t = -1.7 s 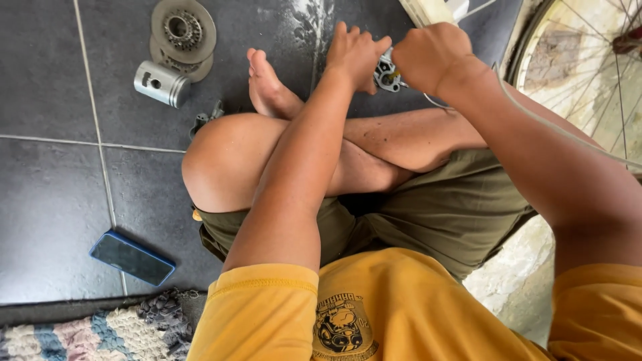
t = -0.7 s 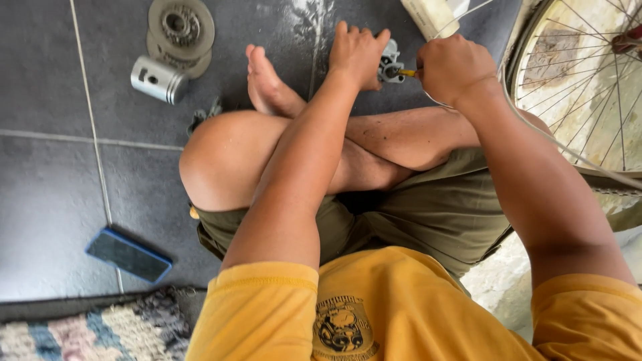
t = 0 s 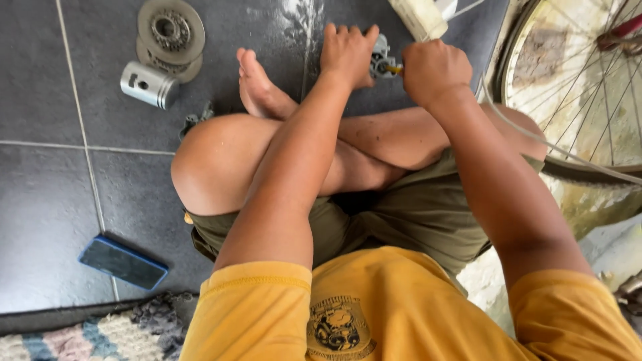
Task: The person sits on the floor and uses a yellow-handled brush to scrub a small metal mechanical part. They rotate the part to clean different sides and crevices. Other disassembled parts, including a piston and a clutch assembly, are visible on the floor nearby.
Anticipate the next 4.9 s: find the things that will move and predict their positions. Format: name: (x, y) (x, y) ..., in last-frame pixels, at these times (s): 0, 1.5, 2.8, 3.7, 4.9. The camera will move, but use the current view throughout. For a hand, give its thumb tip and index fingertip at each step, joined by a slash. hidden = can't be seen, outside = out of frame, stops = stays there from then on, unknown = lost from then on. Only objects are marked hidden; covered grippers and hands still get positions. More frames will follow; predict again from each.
yellow-handled brush: (398, 69) (417, 64) (424, 42) (425, 40) (427, 35)
left hand: (372, 77)/(375, 25) (371, 79)/(358, 36) (377, 83)/(346, 39) (390, 76)/(366, 49) (391, 73)/(365, 44)
right hand: (417, 68)/(418, 82) (417, 74)/(420, 62) (410, 44)/(410, 47) (410, 43)/(411, 44) (410, 40)/(410, 41)

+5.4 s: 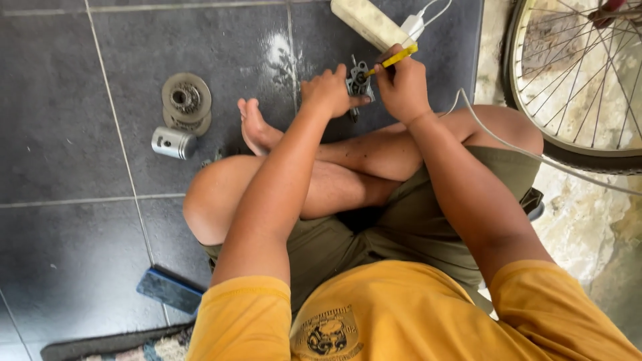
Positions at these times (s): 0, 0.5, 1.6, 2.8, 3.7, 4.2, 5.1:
grey metal carburetor body: (357, 82) (350, 74) (308, 142) (344, 155) (329, 152) (330, 148) (311, 163)
yellow-handled brush: (392, 59) (395, 70) (400, 219) (397, 238) (418, 227) (434, 240) (341, 179)
left hand: (372, 98)/(342, 70) (353, 94)/(334, 42) (320, 152)/(274, 123) (327, 175)/(319, 147) (322, 154)/(318, 149) (327, 150)/(305, 127) (270, 156)/(289, 119)
right hand: (379, 65)/(380, 66) (381, 70)/(382, 67) (392, 227)/(394, 217) (381, 232)/(389, 240) (403, 226)/(414, 237) (422, 251)/(433, 237) (335, 197)/(335, 155)

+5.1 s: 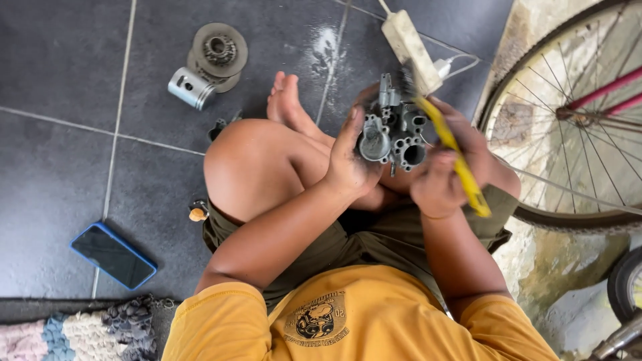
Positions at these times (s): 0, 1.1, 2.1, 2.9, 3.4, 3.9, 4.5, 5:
grey metal carburetor body: (392, 130) (383, 119) (387, 113) (378, 104) (370, 101) (367, 98) (367, 100) (366, 105)
yellow-handled brush: (448, 140) (452, 201) (433, 177) (421, 183) (404, 161) (438, 164) (411, 151) (399, 142)
left hand: (357, 113)/(384, 86) (370, 85)/(388, 92) (369, 87)/(383, 79) (361, 79)/(376, 68) (365, 79)/(373, 80) (354, 75)/(362, 81) (363, 81)/(360, 89) (368, 93)/(362, 84)
right hand: (447, 152)/(441, 122) (432, 186)/(433, 184) (419, 162)/(415, 156) (405, 169)/(404, 173) (398, 152)/(393, 160) (417, 198)/(422, 148) (416, 165)/(415, 140) (411, 155)/(400, 125)

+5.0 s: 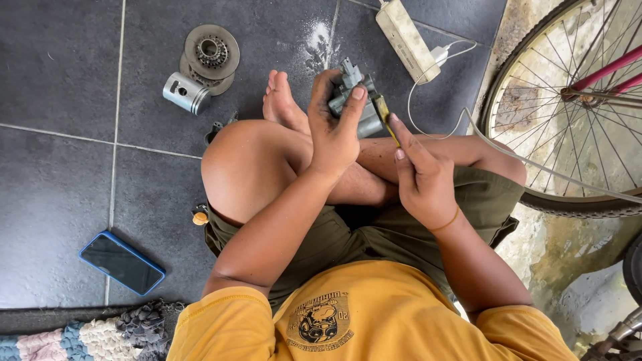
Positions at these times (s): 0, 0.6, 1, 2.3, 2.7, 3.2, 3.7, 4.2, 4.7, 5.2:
grey metal carburetor body: (359, 102) (356, 102) (359, 106) (360, 99) (357, 104) (369, 112) (380, 126) (361, 112) (372, 123) (381, 126)
yellow-handled brush: (395, 138) (390, 128) (406, 117) (398, 139) (394, 128) (435, 145) (401, 133) (442, 132) (409, 134) (424, 142)
left hand: (360, 90)/(354, 81) (341, 77)/(341, 78) (338, 69)/(343, 67) (369, 95)/(359, 82) (365, 103)/(355, 88) (368, 123)/(375, 80) (386, 113)/(396, 92) (354, 98)/(363, 66) (378, 117)/(388, 85) (388, 119)/(399, 84)
right hand: (408, 151)/(395, 121) (401, 142)/(392, 142) (415, 126)/(416, 130) (412, 153)/(412, 171) (412, 146)/(394, 118) (451, 156)/(438, 136) (452, 152)/(413, 131) (453, 144)/(444, 123) (427, 144)/(414, 127) (450, 145)/(433, 136)

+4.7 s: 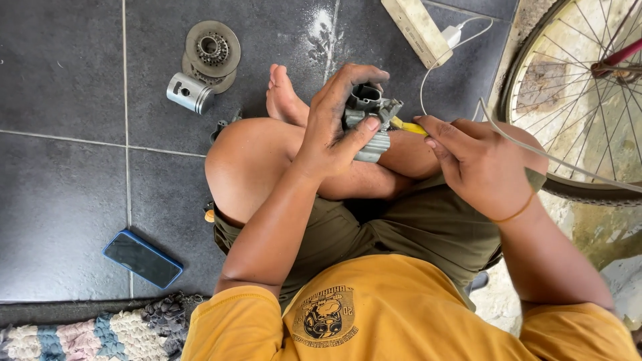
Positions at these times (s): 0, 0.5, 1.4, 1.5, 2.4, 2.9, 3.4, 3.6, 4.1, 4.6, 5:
grey metal carburetor body: (369, 122) (378, 125) (368, 115) (364, 119) (361, 122) (369, 123) (367, 121) (370, 127) (377, 124) (382, 133) (381, 135)
yellow-handled brush: (413, 128) (430, 136) (426, 116) (450, 114) (419, 163) (406, 158) (409, 173) (404, 166) (389, 152) (407, 164) (405, 163)
left hand: (375, 116)/(385, 81) (385, 118)/(397, 79) (376, 101)/(380, 69) (362, 105)/(372, 65) (328, 101)/(370, 82) (355, 101)/(374, 96) (354, 98)/(376, 101) (371, 105)/(381, 107) (393, 103)/(394, 108) (399, 110)/(400, 116) (401, 113)/(397, 118)
right hand: (434, 138)/(419, 121) (458, 138)/(440, 129) (456, 123)/(443, 117) (463, 125)/(462, 113) (425, 180)/(420, 153) (416, 174)/(407, 146) (421, 191)/(411, 166) (426, 187)/(415, 166) (417, 164)/(392, 150) (421, 168)/(404, 161) (417, 167)/(395, 167)

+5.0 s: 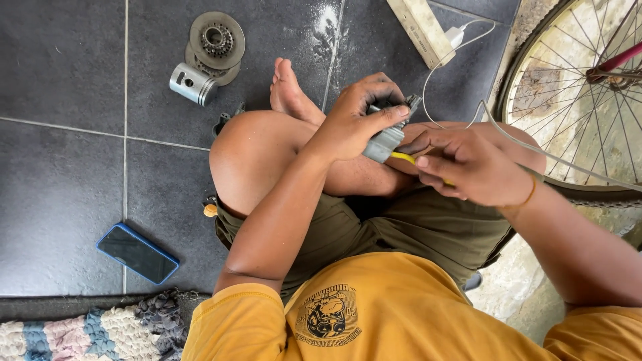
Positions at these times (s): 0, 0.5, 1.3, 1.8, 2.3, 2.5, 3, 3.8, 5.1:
grey metal carburetor body: (388, 130) (387, 132) (380, 115) (379, 127) (377, 123) (379, 121) (376, 115) (378, 117) (379, 124)
yellow-handled brush: (410, 159) (423, 167) (411, 152) (394, 153) (396, 150) (395, 148) (421, 146) (397, 137) (421, 154)
left hand: (409, 109)/(404, 114) (406, 113)/(404, 119) (395, 91)/(392, 102) (404, 118)/(402, 122) (408, 108)/(398, 112) (402, 101)/(391, 108) (391, 85)/(385, 73) (399, 94)/(396, 107) (400, 99)/(393, 110)
right hand: (422, 163)/(399, 163) (416, 161)/(399, 166) (426, 154)/(396, 144) (400, 164)/(414, 166) (431, 173)/(406, 154) (430, 161)/(406, 148) (426, 151)/(402, 137) (436, 148)/(406, 142) (436, 170)/(410, 148)

